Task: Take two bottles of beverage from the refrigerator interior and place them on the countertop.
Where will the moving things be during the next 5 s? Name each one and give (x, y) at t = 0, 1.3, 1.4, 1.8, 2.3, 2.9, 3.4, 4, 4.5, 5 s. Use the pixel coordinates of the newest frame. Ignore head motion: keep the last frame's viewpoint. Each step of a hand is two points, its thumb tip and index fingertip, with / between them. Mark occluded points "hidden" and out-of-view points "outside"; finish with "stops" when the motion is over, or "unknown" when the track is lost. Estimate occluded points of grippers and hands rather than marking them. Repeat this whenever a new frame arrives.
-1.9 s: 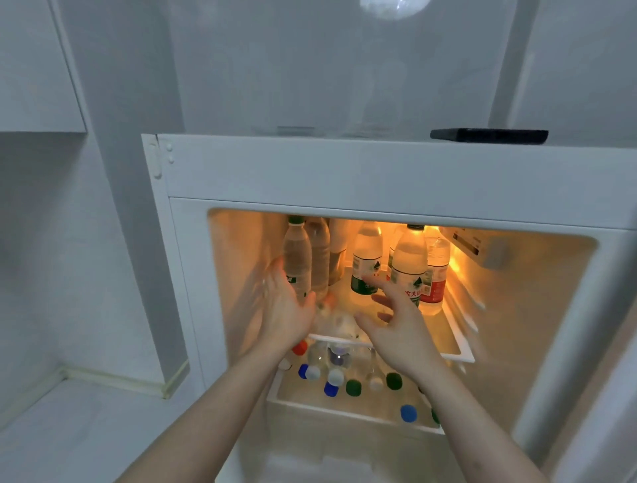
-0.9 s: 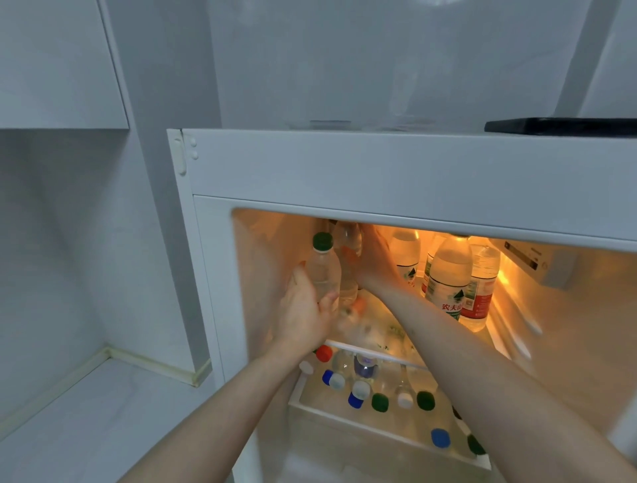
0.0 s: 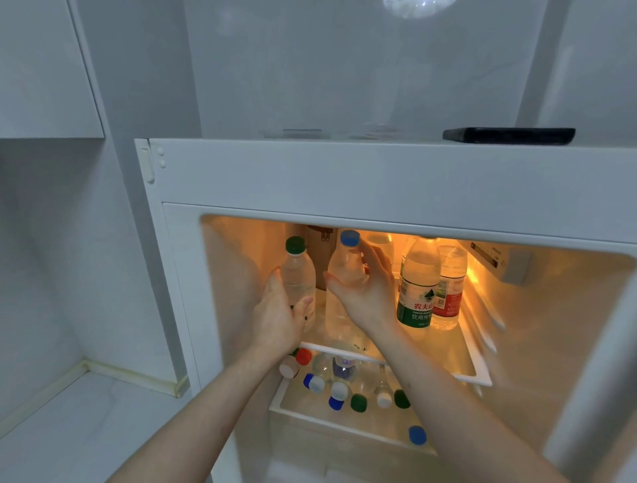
clear bottle with green cap: (298, 281) (194, 431) outside hidden hidden hidden hidden hidden hidden hidden
clear bottle with blue cap: (345, 282) (295, 374) (241, 433) hidden hidden hidden hidden hidden hidden hidden
left hand: (308, 293)/(284, 268) (218, 451)/(192, 394) outside/(116, 480) unknown
right hand: (325, 273)/(351, 239) (274, 409)/(294, 358) (223, 475)/(242, 407) unknown

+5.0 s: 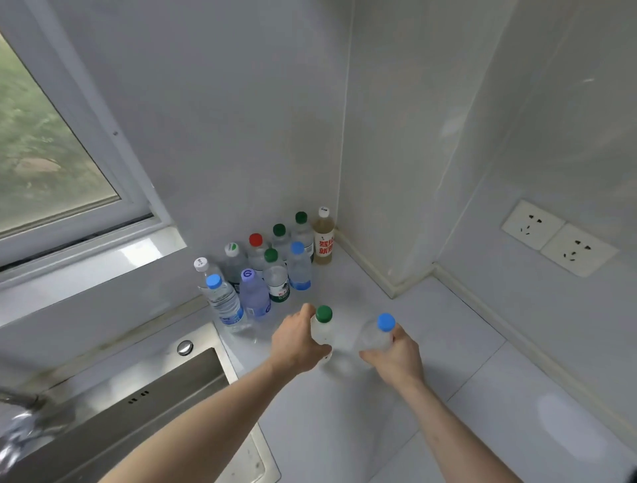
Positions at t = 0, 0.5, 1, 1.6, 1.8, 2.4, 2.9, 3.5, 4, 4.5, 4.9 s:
clear bottle with green cap: (321, 333) (338, 292) (330, 274) (323, 258) (322, 257) (323, 254) (323, 256) (318, 256) (318, 256) (318, 256) hidden
clear bottle with blue cap: (376, 339) (373, 313) (371, 310) (371, 300) (363, 274) (338, 242) (339, 243) (337, 244) (337, 244) (337, 244) hidden
left hand: (332, 346)/(316, 318) (334, 297)/(332, 277) (329, 252)/(333, 250) (318, 236)/(321, 235) (314, 232)/(318, 236) (308, 233)/(314, 238) (309, 250)/(319, 234) (306, 355)/(315, 315) (307, 422)/(325, 375) outside outside
right hand: (362, 352)/(379, 334) (362, 321)/(374, 306) (361, 320)/(374, 308) (363, 309)/(372, 297) (354, 281)/(363, 272) (335, 249)/(336, 241) (346, 265)/(345, 243) (358, 342)/(366, 304) (370, 448)/(389, 392) outside unknown

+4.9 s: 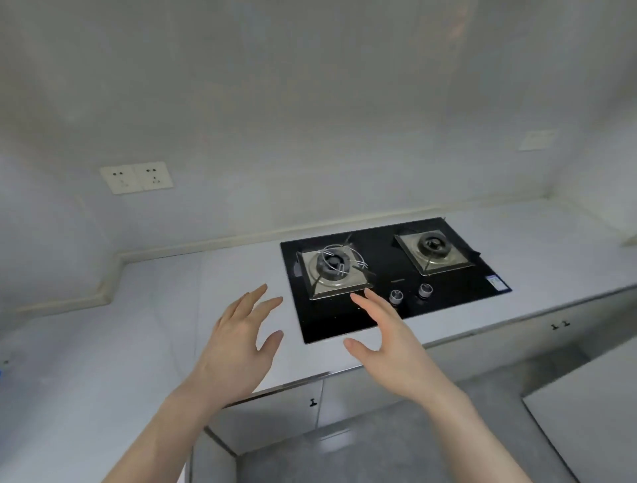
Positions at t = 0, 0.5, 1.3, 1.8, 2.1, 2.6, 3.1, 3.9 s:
left hand: (276, 330)/(279, 295) (567, 342)/(573, 306) outside outside outside outside outside outside
right hand: (347, 336)/(352, 290) outside outside outside outside outside outside outside

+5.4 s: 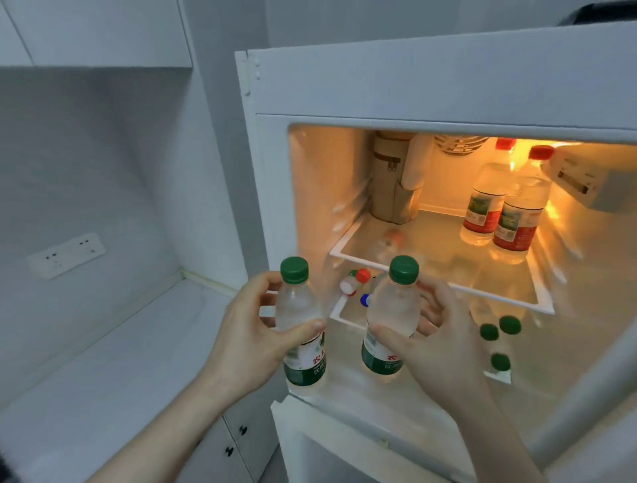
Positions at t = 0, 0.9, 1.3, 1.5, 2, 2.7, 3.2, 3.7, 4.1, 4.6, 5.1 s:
green-label water bottle with green cap: (301, 325) outside hidden hidden hidden hidden hidden hidden hidden hidden hidden
green-label water bottle with green cap: (392, 317) outside outside hidden hidden hidden hidden hidden hidden hidden hidden
left hand: (321, 325)/(300, 287) outside unknown
right hand: (373, 330)/(402, 280) outside outside unknown

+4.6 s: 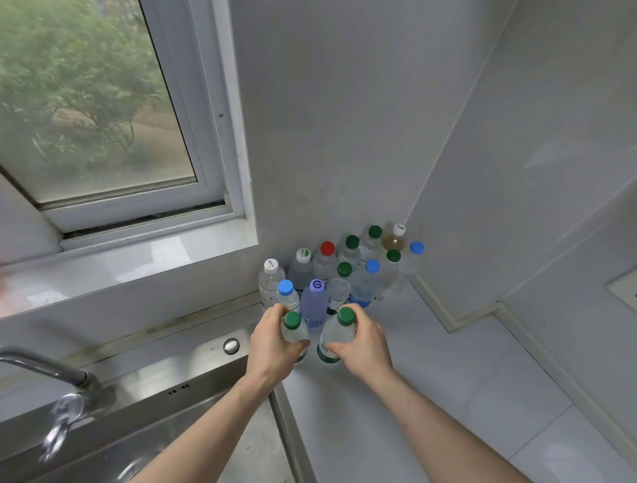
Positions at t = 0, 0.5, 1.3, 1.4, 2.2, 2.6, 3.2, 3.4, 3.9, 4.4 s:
green-label water bottle with green cap: (295, 337) (296, 338) (299, 362) (299, 362) hidden hidden hidden hidden hidden hidden
green-label water bottle with green cap: (336, 336) (325, 330) (332, 351) (332, 351) hidden hidden hidden hidden hidden hidden
left hand: (310, 344)/(295, 323) (306, 340)/(297, 315) (358, 478)/(367, 422) outside/(435, 472) unknown
right hand: (326, 347)/(341, 319) (318, 337)/(329, 309) outside/(448, 409) outside unknown

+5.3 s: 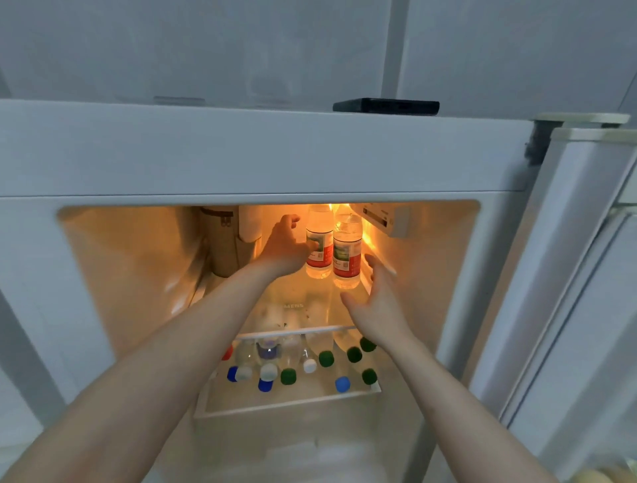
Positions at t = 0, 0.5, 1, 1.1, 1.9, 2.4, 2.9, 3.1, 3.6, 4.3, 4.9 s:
red-label water bottle with red cap: (320, 242) (320, 243) (316, 245) (315, 243) (285, 265) (247, 341) outside hidden hidden hidden hidden
red-label water bottle with red cap: (347, 249) (346, 247) (346, 251) (345, 249) (346, 273) (347, 336) outside outside hidden hidden hidden
left hand: (318, 241)/(298, 218) (329, 230)/(316, 212) (325, 236)/(305, 215) (325, 239)/(306, 220) (300, 275)/(292, 259) (273, 349)/(232, 316) outside unknown
right hand: (343, 291)/(361, 253) (328, 258)/(349, 234) (331, 263)/(352, 243) (329, 263)/(353, 241) (321, 302)/(343, 268) (323, 375)/(339, 332) outside outside unknown

